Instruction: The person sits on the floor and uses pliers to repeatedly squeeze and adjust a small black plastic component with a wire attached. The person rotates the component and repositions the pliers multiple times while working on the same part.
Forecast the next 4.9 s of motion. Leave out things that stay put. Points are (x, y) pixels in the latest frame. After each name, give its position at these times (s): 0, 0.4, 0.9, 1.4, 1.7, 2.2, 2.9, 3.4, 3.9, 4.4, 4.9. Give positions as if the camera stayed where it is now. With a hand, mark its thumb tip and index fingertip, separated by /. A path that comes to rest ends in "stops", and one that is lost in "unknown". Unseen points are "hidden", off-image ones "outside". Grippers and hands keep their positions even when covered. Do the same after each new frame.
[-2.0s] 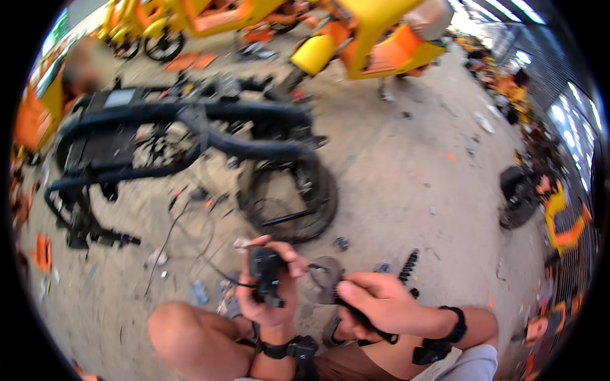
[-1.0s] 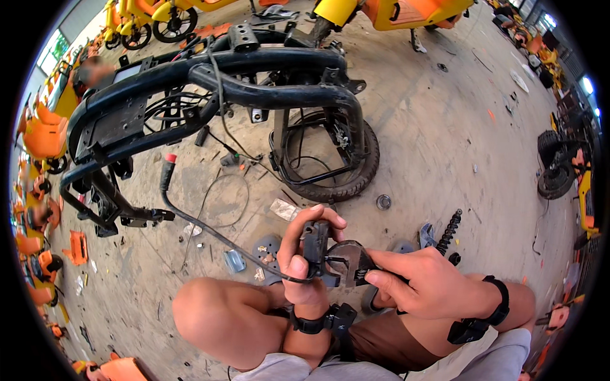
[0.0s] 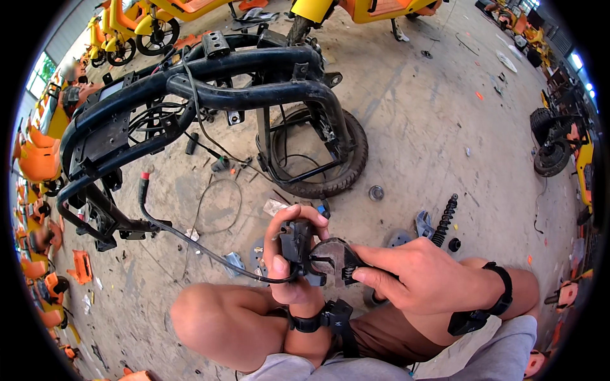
black plastic component with cable: (296, 248) (300, 249) (292, 245) (299, 234) (296, 237) (297, 239) (299, 243) (299, 245) (303, 238) (311, 263) (288, 259)
adjustable wrench with black handle: (348, 265) (349, 266) (341, 265) (347, 252) (346, 254) (347, 254) (349, 255) (349, 260) (349, 257) (360, 283) (371, 285)
left hand: (275, 262)/(290, 203) (284, 265)/(294, 204) (272, 257)/(290, 204) (274, 240)/(297, 196) (274, 245)/(293, 198) (282, 251)/(293, 199) (290, 258)/(290, 201) (286, 259)/(292, 203) (275, 249)/(303, 199) (274, 281)/(328, 220) (259, 275)/(302, 213)
right hand: (361, 278)/(350, 253) (359, 279)/(355, 266) (351, 285)/(350, 248) (357, 267)/(352, 253) (354, 265)/(365, 262) (350, 267)/(368, 266) (355, 267)/(371, 266) (358, 275)/(368, 260) (368, 269)/(365, 247) (407, 290)/(375, 263) (383, 295)/(376, 298)

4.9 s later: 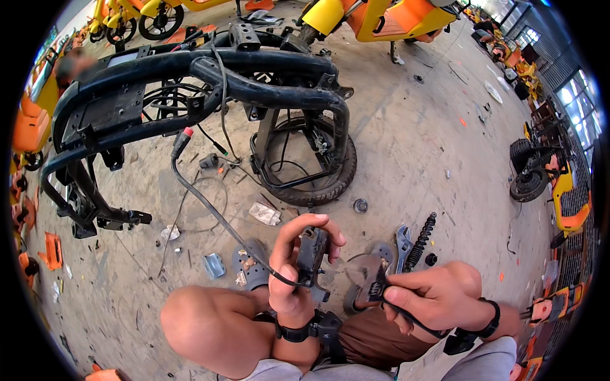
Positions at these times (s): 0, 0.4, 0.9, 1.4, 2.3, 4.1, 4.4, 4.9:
black plastic component with cable: (311, 257) (322, 257) (332, 262) (340, 250) (372, 259) (326, 244) (325, 241) (319, 245)
adjustable wrench with black handle: (376, 285) (364, 291) (361, 291) (367, 284) (389, 272) (356, 276) (354, 273) (361, 274)
left hand: (286, 272)/(321, 213) (300, 279)/(332, 216) (308, 279)/(343, 224) (327, 265)/(347, 216) (337, 250)/(372, 232) (311, 244)/(334, 214) (298, 242)/(332, 207) (298, 249)/(324, 208)
right hand: (390, 293)/(380, 298) (377, 301)/(364, 306) (376, 301)/(378, 304) (375, 302)/(377, 282) (410, 292)/(382, 269) (374, 288)/(366, 260) (371, 290)/(362, 260) (371, 284)/(371, 290)

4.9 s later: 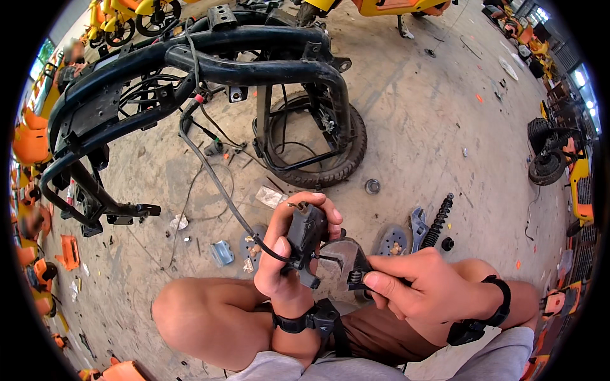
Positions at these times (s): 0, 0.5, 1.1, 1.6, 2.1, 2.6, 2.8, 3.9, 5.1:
adjustable wrench with black handle: (357, 269) (355, 273) (355, 269) (353, 264) (355, 260) (354, 253) (357, 254) (358, 258) (360, 260)
left hand: (277, 243)/(314, 194) (288, 249)/(315, 195) (297, 251)/(321, 198) (297, 242)/(315, 196) (300, 243)/(310, 192) (298, 246)/(307, 193) (295, 246)/(311, 192) (304, 247)/(312, 192) (303, 253)/(312, 194)
right hand: (368, 282)/(370, 286) (366, 286)/(362, 282) (365, 289)/(362, 262) (359, 281)/(368, 274) (358, 278)/(379, 276) (354, 272)/(380, 270) (355, 275)/(382, 270) (364, 277)/(386, 279) (369, 276)/(383, 281)

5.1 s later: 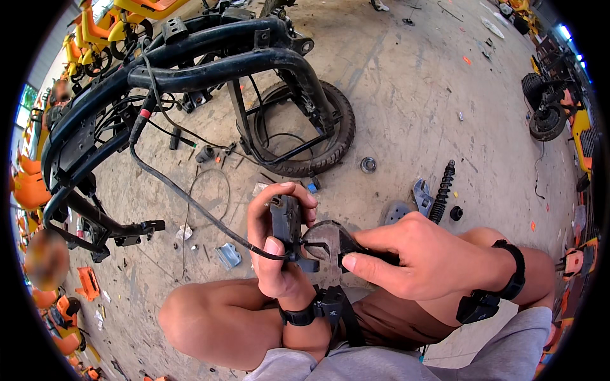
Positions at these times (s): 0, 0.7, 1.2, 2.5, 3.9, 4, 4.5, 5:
black plastic component with cable: (286, 227) (288, 225) (289, 224) (290, 225) (300, 219) (291, 218) (281, 229) (278, 234)
adjustable wrench with black handle: (344, 246) (344, 245) (343, 246) (342, 248) (340, 245) (340, 247) (339, 254) (338, 256)
left hand: (277, 246)/(283, 183) (278, 243)/(287, 183) (274, 242)/(286, 184) (264, 235)/(293, 182) (262, 205)/(312, 185) (251, 211)/(303, 182) (250, 238)/(283, 185) (261, 249)/(274, 188)
right hand: (353, 263)/(375, 265) (349, 263)/(374, 262) (345, 268)/(376, 265) (346, 266)/(373, 262) (364, 253)/(379, 244) (367, 259)/(382, 251) (346, 266)/(373, 272) (341, 269)/(371, 281)

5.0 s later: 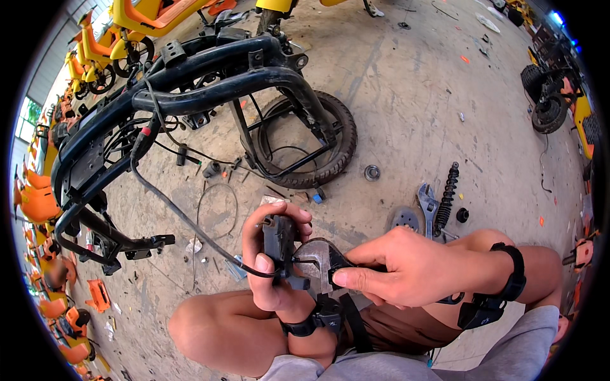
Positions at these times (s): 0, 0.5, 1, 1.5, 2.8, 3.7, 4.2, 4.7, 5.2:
black plastic component with cable: (278, 245) (281, 245) (281, 245) (283, 241) (272, 248) (278, 252) (276, 257) (283, 241) (299, 239)
left hand: (261, 260)/(274, 202) (266, 259)/(277, 201) (266, 260)/(276, 203) (263, 250)/(280, 201) (248, 263)/(262, 196) (266, 276)/(259, 205) (264, 285)/(249, 215) (263, 256)/(267, 196) (251, 233)/(303, 195)
right hand: (338, 277)/(370, 288) (342, 279)/(371, 280) (340, 281)/(372, 280) (341, 281)/(373, 272) (347, 281)/(386, 279) (333, 284)/(371, 302) (329, 287)/(360, 313) (345, 283)/(370, 272) (367, 268)/(390, 261)

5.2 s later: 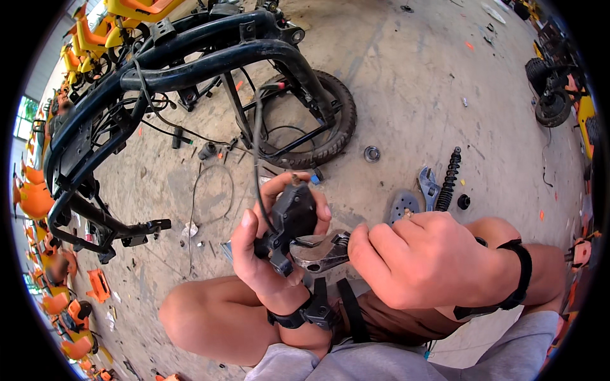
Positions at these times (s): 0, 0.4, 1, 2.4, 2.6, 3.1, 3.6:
black plastic component with cable: (291, 220) (264, 237) (265, 247) (264, 226) (267, 234) (264, 245) (271, 234)
adjustable wrench with black handle: (336, 249) (341, 258) (331, 262) (345, 246) (330, 257) (330, 264) (331, 253)
left hand: (238, 213)/(296, 172) (237, 259)/(248, 180) (246, 272)/(240, 193) (236, 237)/(258, 175) (241, 252)/(253, 180) (252, 271)/(241, 195) (252, 249)/(256, 181)
right hand: (365, 254)/(390, 247) (343, 279)/(390, 285) (328, 278)/(360, 306) (344, 271)/(386, 271) (327, 272)/(377, 294) (327, 278)/(371, 304) (356, 261)/(368, 249)

